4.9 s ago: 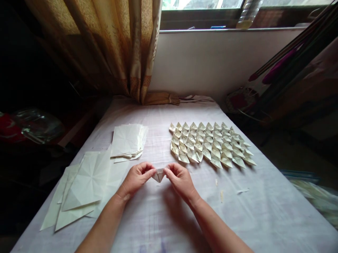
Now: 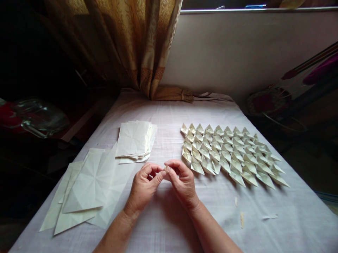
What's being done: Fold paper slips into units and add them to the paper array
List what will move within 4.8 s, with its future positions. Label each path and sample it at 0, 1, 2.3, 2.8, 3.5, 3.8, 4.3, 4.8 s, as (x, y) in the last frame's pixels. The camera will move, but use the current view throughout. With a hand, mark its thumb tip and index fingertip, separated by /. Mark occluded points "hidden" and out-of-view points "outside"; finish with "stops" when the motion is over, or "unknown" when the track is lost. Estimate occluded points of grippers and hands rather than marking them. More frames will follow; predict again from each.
left hand: (165, 171)/(163, 174) (158, 172)/(159, 173) (162, 171)/(161, 167) (165, 171)/(164, 174) (163, 173)/(166, 175) (163, 175)/(165, 175) (163, 172)/(165, 174) (162, 173)/(162, 177)
right hand: (168, 168)/(166, 166) (164, 173)/(158, 174) (167, 167)/(164, 168) (167, 169)/(165, 164) (166, 169)/(167, 169) (165, 170)/(167, 172) (166, 168)/(164, 170) (168, 165)/(169, 170)

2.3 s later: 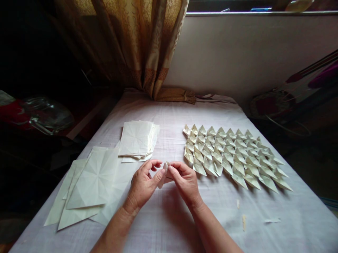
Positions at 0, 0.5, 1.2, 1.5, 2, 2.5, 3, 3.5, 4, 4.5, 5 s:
small folded white paper slip: (163, 174) (164, 170) (167, 169) (167, 169) (166, 171) (165, 173) (164, 167) (164, 169) (164, 170) (159, 166) (161, 171)
left hand: (165, 171)/(163, 167) (167, 171)/(166, 174) (166, 173)/(168, 175) (165, 175)/(168, 175) (165, 172)/(167, 174) (165, 173)/(164, 177) (155, 165)/(154, 162) (153, 167)/(156, 164) (154, 171)/(157, 167) (151, 165)/(151, 165) (152, 171)/(152, 171)
right hand: (169, 167)/(167, 168) (170, 169)/(168, 165) (168, 169)/(169, 169) (168, 170)/(169, 172) (169, 168)/(167, 170) (171, 165)/(172, 170) (172, 162)/(174, 160) (173, 163)/(175, 162) (171, 165)/(173, 166) (168, 166)/(168, 168) (171, 173)/(170, 176)

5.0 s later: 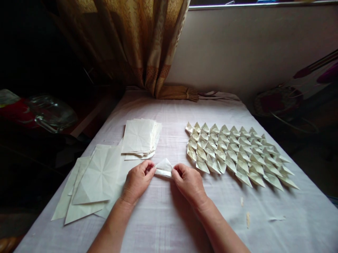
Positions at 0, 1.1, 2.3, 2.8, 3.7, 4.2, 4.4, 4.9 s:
small folded white paper slip: (164, 168) (165, 170) (168, 171) (167, 172) (170, 178) (168, 180) stops
left hand: (154, 168)/(154, 168) (157, 176)/(158, 173) (158, 174)/(159, 171) (157, 174)/(158, 175) (158, 178)/(161, 178) (157, 178)/(158, 180) stops
right hand: (174, 170)/(173, 173) (175, 178)/(173, 174) (178, 173)/(177, 174) (178, 174)/(178, 176) (185, 179)/(181, 179) (180, 178)/(178, 181) stops

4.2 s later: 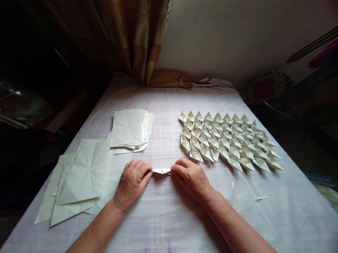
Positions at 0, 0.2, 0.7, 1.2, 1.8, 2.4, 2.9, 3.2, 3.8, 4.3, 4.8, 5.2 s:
small folded white paper slip: (162, 171) (161, 172) (160, 172) (161, 170) (160, 169) (172, 168) (170, 168) (165, 173) (167, 169) (161, 168) stops
left hand: (149, 171)/(151, 173) (149, 172)/(150, 173) (148, 173)/(149, 171) (148, 169)/(151, 168) (148, 171)/(154, 171) (163, 175)/(162, 176) (160, 172)/(160, 175) (160, 172)/(160, 172) (157, 168)/(158, 170) (150, 164)/(155, 164) (150, 160)/(155, 162) (149, 159)/(154, 160)
right hand: (173, 169)/(171, 172) (174, 170)/(172, 173) (175, 171)/(171, 172) (167, 173)/(165, 165) (169, 162)/(164, 161) (172, 175)/(168, 177) (173, 172)/(170, 175) (167, 174)/(168, 171) (169, 171)/(170, 164) (173, 165)/(170, 163) (173, 171)/(168, 174) (176, 173)/(167, 169)

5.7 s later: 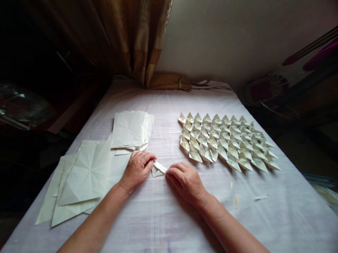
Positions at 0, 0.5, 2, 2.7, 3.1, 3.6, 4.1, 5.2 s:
small folded white paper slip: (158, 169) (157, 169) (162, 155) (163, 154) (162, 153) (157, 155) (156, 155) (158, 162)
left hand: (152, 160)/(156, 161) (151, 163)/(153, 159) (156, 158)/(154, 158) (155, 160)/(156, 154) (152, 157)/(154, 154) (150, 157)/(153, 161) (154, 158)/(155, 154) (154, 164)/(160, 154)
right hand: (169, 173)/(166, 176) (169, 169)/(169, 173) (171, 161)/(170, 162) (172, 159)/(169, 157) (169, 156)/(167, 153) (164, 160)/(158, 156) (163, 160)/(162, 152) (167, 161)/(160, 160)

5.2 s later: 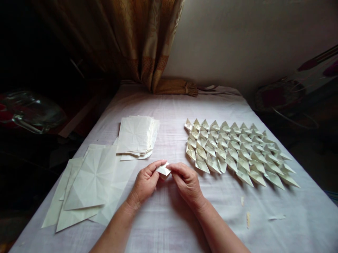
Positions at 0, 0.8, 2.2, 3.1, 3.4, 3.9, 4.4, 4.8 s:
left hand: (159, 172)/(166, 162) (165, 172)/(158, 154) (168, 174)/(172, 175) (170, 176)/(167, 172) (168, 171)/(166, 172) (166, 168)/(162, 177) (171, 173)/(165, 169) (161, 174)/(160, 162)
right hand: (173, 170)/(166, 169) (174, 175)/(163, 171) (169, 171)/(169, 175) (173, 166)/(171, 170) (173, 165)/(171, 171) (172, 166)/(170, 171) (174, 165)/(171, 164) (174, 170)/(173, 165)

